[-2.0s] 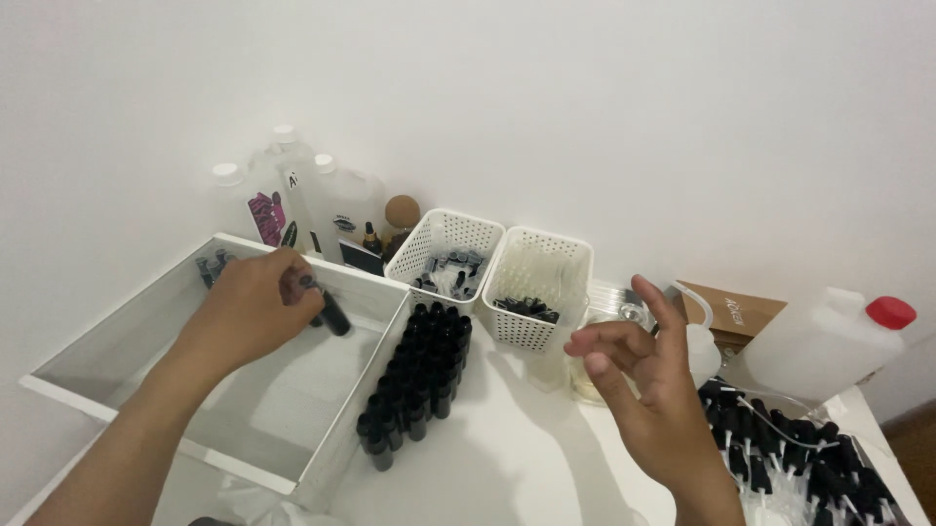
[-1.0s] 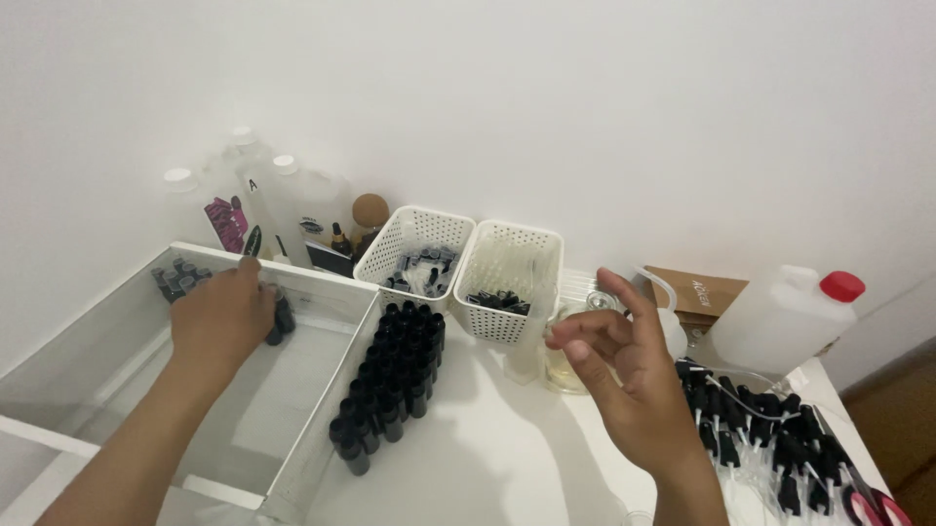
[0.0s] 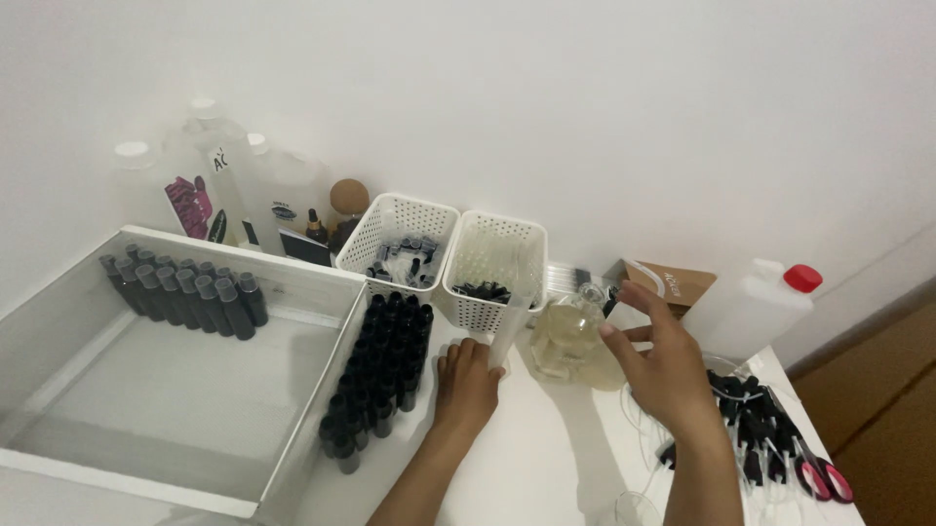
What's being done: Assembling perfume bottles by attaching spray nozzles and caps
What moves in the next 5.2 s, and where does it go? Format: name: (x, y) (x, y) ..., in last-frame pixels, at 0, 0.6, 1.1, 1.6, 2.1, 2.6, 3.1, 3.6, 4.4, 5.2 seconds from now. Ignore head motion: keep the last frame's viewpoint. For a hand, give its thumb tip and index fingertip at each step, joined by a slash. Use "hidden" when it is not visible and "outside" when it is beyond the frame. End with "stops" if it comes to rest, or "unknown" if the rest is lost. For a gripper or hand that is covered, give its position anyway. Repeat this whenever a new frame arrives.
glass bottle of yellowish perfume: (567, 336) (563, 339) (572, 368) (584, 373) (591, 357) (589, 356) (599, 353) (606, 354) stops
left hand: (499, 370)/(488, 357) (494, 380)/(489, 359) (508, 378)/(493, 358) (502, 381)/(495, 355) (513, 385)/(496, 353) (508, 383)/(499, 357) stops
right hand: (604, 328)/(622, 284) (557, 348)/(607, 293) (545, 395)/(607, 336) (567, 392)/(638, 330) (574, 367)/(604, 291) (569, 371)/(570, 301) (580, 364)/(575, 294) (582, 365)/(580, 296) (583, 366)/(570, 287) (576, 361)/(571, 292)

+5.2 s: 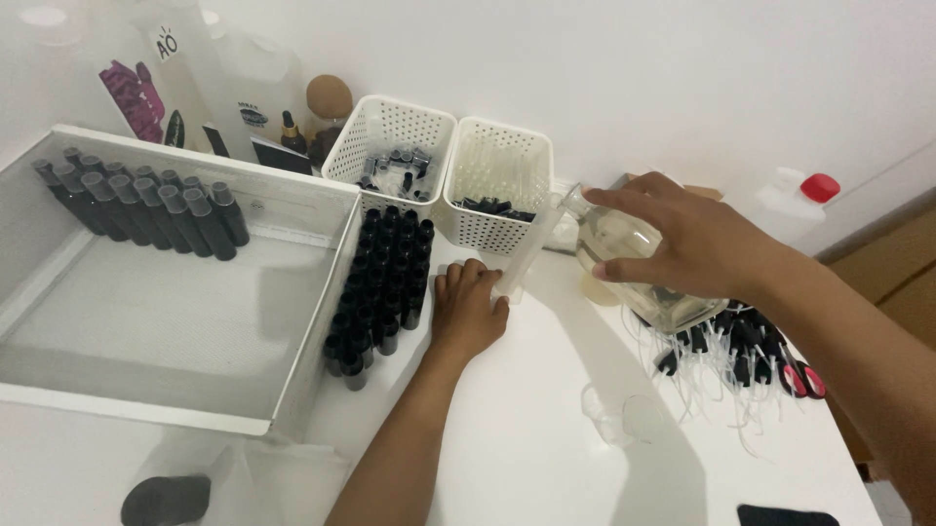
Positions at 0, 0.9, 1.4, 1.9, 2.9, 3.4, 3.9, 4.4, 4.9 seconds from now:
glass bottle of yellowish perfume: (638, 264) (638, 264) (639, 264) (640, 265) (595, 278) (573, 265) (576, 252) stops
plastic squeeze wash bottle: (658, 232) (658, 232) (658, 232) (658, 232) (658, 232) (658, 232) (658, 232) (645, 249) (690, 282)
right hand: (593, 271)/(588, 198) (590, 273)/(587, 196) (594, 270)/(587, 197) (594, 271)/(589, 197) (577, 298)/(601, 234) (565, 280)/(601, 224) (579, 262)/(634, 199) (612, 268)/(673, 237) (677, 287)/(707, 247)

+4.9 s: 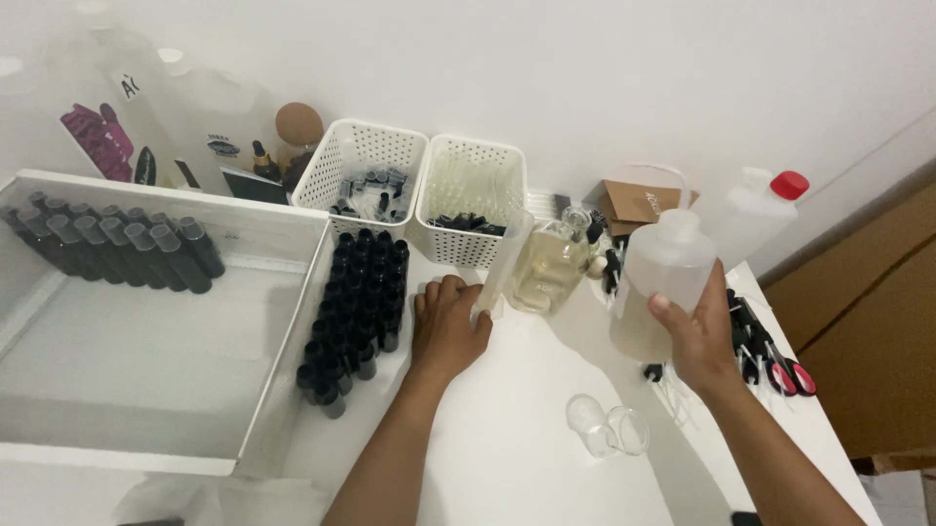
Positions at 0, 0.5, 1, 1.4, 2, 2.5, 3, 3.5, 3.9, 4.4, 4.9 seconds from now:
plastic squeeze wash bottle: (661, 288) (644, 308) (646, 312) (662, 309) (675, 306) (681, 307) (681, 306) (673, 307) (672, 306) (670, 305) (657, 305)
right hand: (650, 293)/(679, 250) (616, 317)/(659, 257) (623, 311)/(670, 263) (645, 311)/(683, 261) (662, 310)/(704, 256) (668, 311)/(713, 255) (671, 310)/(718, 252) (665, 310)/(711, 252) (666, 310)/(713, 251) (663, 308)/(710, 250) (648, 306)/(688, 253)

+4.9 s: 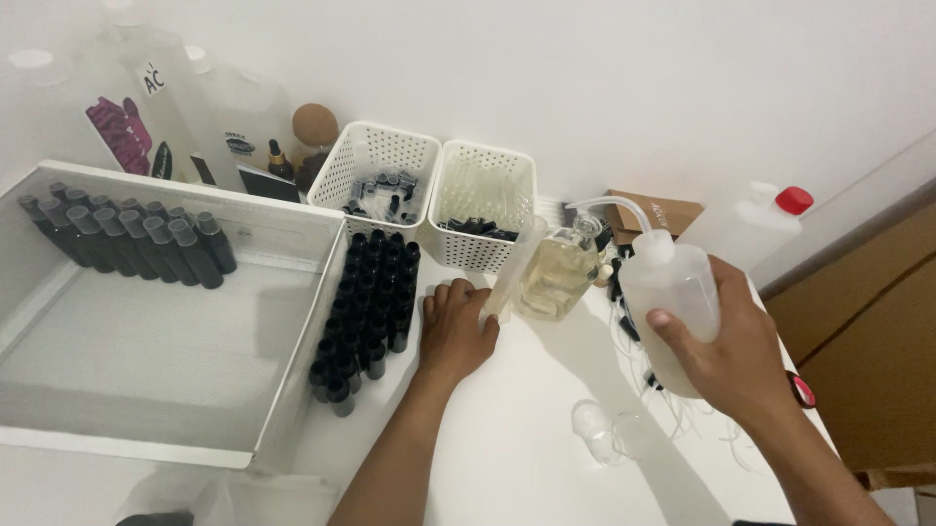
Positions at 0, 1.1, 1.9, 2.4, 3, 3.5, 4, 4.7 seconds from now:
plastic squeeze wash bottle: (673, 310) (635, 243) stops
clear plastic graduated cylinder: (513, 269) (521, 264) (521, 264) (524, 262) (602, 299) (607, 302) (606, 292) (606, 287)
small glass beaker: (630, 437) (630, 437) (537, 318) (472, 280) (500, 282) (508, 286) stops
left hand: (493, 319)/(488, 296) (468, 291)/(479, 282) (548, 345)/(529, 291) (485, 287)/(456, 259) (521, 298)/(482, 262) (527, 306)/(498, 266) stops
right hand: (658, 312)/(697, 262) (690, 302)/(705, 274) (532, 346)/(548, 294) (512, 248)/(543, 223) (595, 256)/(570, 229) (575, 285)/(569, 267) (569, 282)/(561, 268) (564, 275)/(559, 267)

